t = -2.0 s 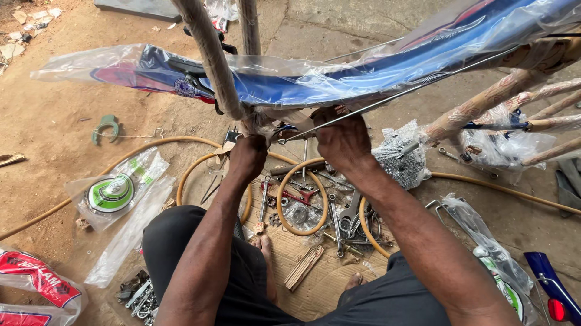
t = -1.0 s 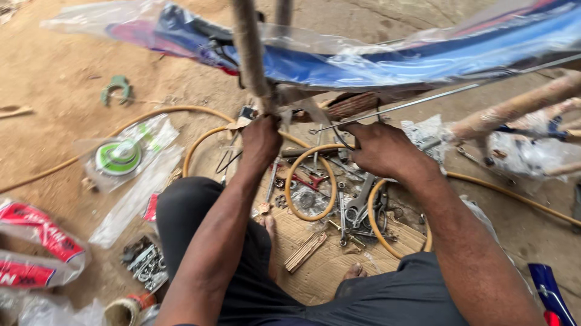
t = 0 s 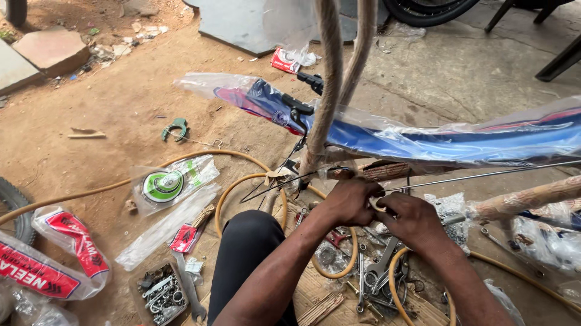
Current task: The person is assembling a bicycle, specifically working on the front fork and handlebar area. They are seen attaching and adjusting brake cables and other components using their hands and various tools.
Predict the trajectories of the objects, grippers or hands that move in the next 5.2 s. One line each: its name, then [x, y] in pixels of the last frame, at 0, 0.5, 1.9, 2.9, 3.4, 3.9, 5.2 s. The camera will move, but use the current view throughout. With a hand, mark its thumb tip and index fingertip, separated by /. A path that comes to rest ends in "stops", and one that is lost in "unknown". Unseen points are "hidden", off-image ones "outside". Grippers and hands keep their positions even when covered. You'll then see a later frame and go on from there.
wrapped bicycle frame with fork and blue mudguard: [527, 199] [535, 197] [572, 190] outside [543, 203] [552, 199] [562, 200]
black brake cable: [407, 186] [407, 189] [398, 187] outside outside outside outside
left hand: [375, 212]/[381, 192] [400, 212]/[387, 180] [397, 195]/[396, 175] [390, 201]/[388, 171] [389, 190]/[383, 171] [390, 187]/[383, 169] [380, 171]/[374, 165]
right hand: [381, 215]/[383, 205] [459, 162]/[461, 165] [482, 163]/[484, 149] [478, 170]/[473, 161] outside outside [550, 196]/outside

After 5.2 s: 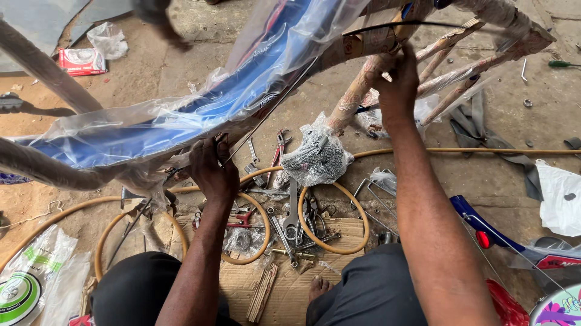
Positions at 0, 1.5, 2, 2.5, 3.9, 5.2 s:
black brake cable: [418, 24] [410, 58] [476, 14] [472, 28] [456, 35] [422, 35]
left hand: [222, 142]/[214, 138] [233, 150]/[217, 138] [234, 152]/[213, 135] [235, 154]/[222, 148] [236, 155]/[223, 145] [233, 156]/[222, 143]
right hand: [363, 84]/[389, 51] [429, 130]/[426, 129] [409, 80]/[408, 72] [398, 52]/[393, 48] [426, 49]/[427, 47] [385, 79]/[380, 69]

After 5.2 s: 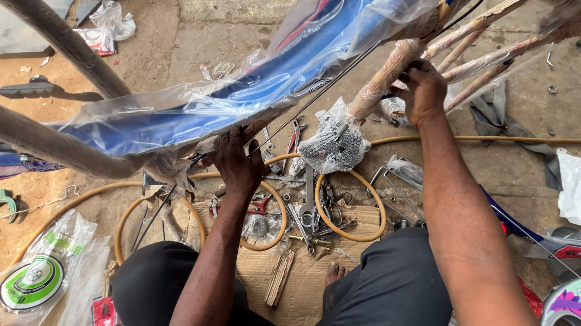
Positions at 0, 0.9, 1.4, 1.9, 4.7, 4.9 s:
wrapped bicycle frame with fork and blue mudguard: [386, 77] [389, 72] [383, 76] [383, 76] [136, 105] [202, 73]
black brake cable: [463, 14] [474, 5] [465, 8] [159, 28] stops
left hand: [253, 142]/[242, 129] [254, 144]/[241, 130] [257, 152]/[235, 126] [212, 180]/[203, 157] outside [202, 142]/[189, 130]
right hand: [412, 63]/[406, 52] [426, 50]/[427, 39] [417, 52]/[417, 50] [285, 110]/[290, 110] [254, 136]/[251, 121] [290, 154]/[289, 140]

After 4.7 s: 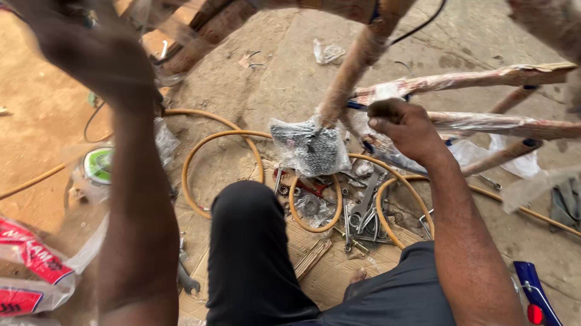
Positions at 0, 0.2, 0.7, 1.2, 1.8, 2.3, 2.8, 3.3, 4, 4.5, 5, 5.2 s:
wrapped bicycle frame with fork and blue mudguard: [359, 59] [360, 50] [355, 41] [359, 38] [360, 28] [368, 59] [336, 70] [292, 44] [322, 67] [352, 78] [362, 98] [362, 98]
long yellow hose: [254, 133] [254, 133] [254, 133] [254, 133] [254, 133] [254, 133] [301, 232] [325, 208] [364, 232] [401, 185] [351, 142] [273, 112]
left hand: outside [337, 111]/[332, 96] [382, 142]/[381, 129] [360, 107]/[362, 112] [364, 93]/[371, 101] [368, 113]/[369, 122] [361, 106]/[363, 110] [326, 60]/[335, 67] [356, 74]/[362, 82] [380, 116]/[377, 133] [322, 115]/[331, 106] [191, 51]/[194, 44]
right hand: [371, 125]/[371, 111] [387, 156]/[389, 142] [371, 168]/[373, 167] [393, 182]/[395, 172] [401, 135]/[356, 119] [398, 159]/[379, 155] [304, 236]/[311, 225] [329, 218]/[334, 220] [376, 270]/[372, 238] [417, 213]/[425, 196] [382, 199]/[393, 170] [390, 190]/[401, 163]

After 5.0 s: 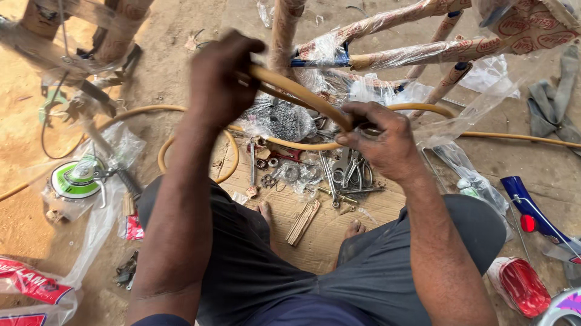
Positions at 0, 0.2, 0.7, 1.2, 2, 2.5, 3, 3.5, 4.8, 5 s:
wrapped bicycle frame with fork and blue mudguard: [286, 27] [286, 27] [286, 27] [286, 27] [286, 27] [286, 27] [286, 27] [286, 27] [282, 45] [282, 45]
long yellow hose: [300, 92] [216, 81] [187, 132] [185, 144] [205, 138] [132, 230] [129, 231] [124, 232] stops
screwdriver with pinkish handle: hidden hidden hidden hidden hidden hidden hidden hidden [310, 154] [317, 178]
left hand: [255, 67]/[260, 54] [91, 28]/[89, 17] outside [124, 206]/[122, 183] [173, 181]/[158, 169] [57, 271]/[20, 277] unknown
right hand: [341, 142]/[344, 109] [356, 134]/[360, 104] [330, 128]/[333, 110] [283, 203]/[284, 192] [217, 201]/[203, 201] [318, 162]/[317, 154] [334, 169]/[329, 163] [321, 180]/[322, 176] [321, 165]/[326, 160] [314, 169]/[316, 171]

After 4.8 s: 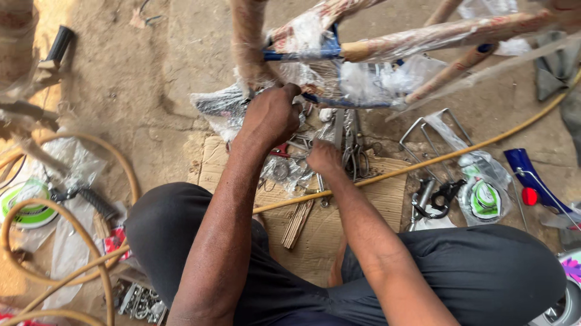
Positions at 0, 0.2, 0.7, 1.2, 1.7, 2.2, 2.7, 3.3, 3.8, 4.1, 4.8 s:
wrapped bicycle frame with fork and blue mudguard: [248, 32] [248, 31] [247, 42] [247, 46] [249, 28] [249, 28] [240, 24] [254, 32] [260, 10] [271, 5] outside
screwdriver with pinkish handle: [298, 147] [308, 174] [304, 178] stops
small silver spanner: hidden hidden hidden [355, 141] [311, 110] [313, 98] [290, 112] [278, 101] [290, 104] [285, 97] [291, 90]
large flat steel wrench: [339, 131] [339, 131] [339, 131] [339, 131] [339, 131] [339, 131] hidden hidden hidden hidden [306, 182]
left hand: [299, 106]/[299, 91] [310, 111]/[306, 98] [293, 111]/[288, 97] [319, 110]/[319, 95] [307, 127]/[303, 105] [317, 109]/[306, 109] [289, 105]/[290, 96] [284, 107]/[287, 104] [310, 102]/[307, 108] [298, 89]/[299, 93] [306, 89]/[301, 101]
right hand: [311, 154]/[316, 147] [304, 161]/[306, 161] [323, 139]/[336, 134] [350, 148]/[352, 140] [317, 110]/[314, 107] [311, 122]/[315, 117] [284, 105]/[288, 100] [287, 91]/[285, 87] [311, 86]/[292, 73] [285, 89]/[274, 87] [323, 170]/[337, 173]

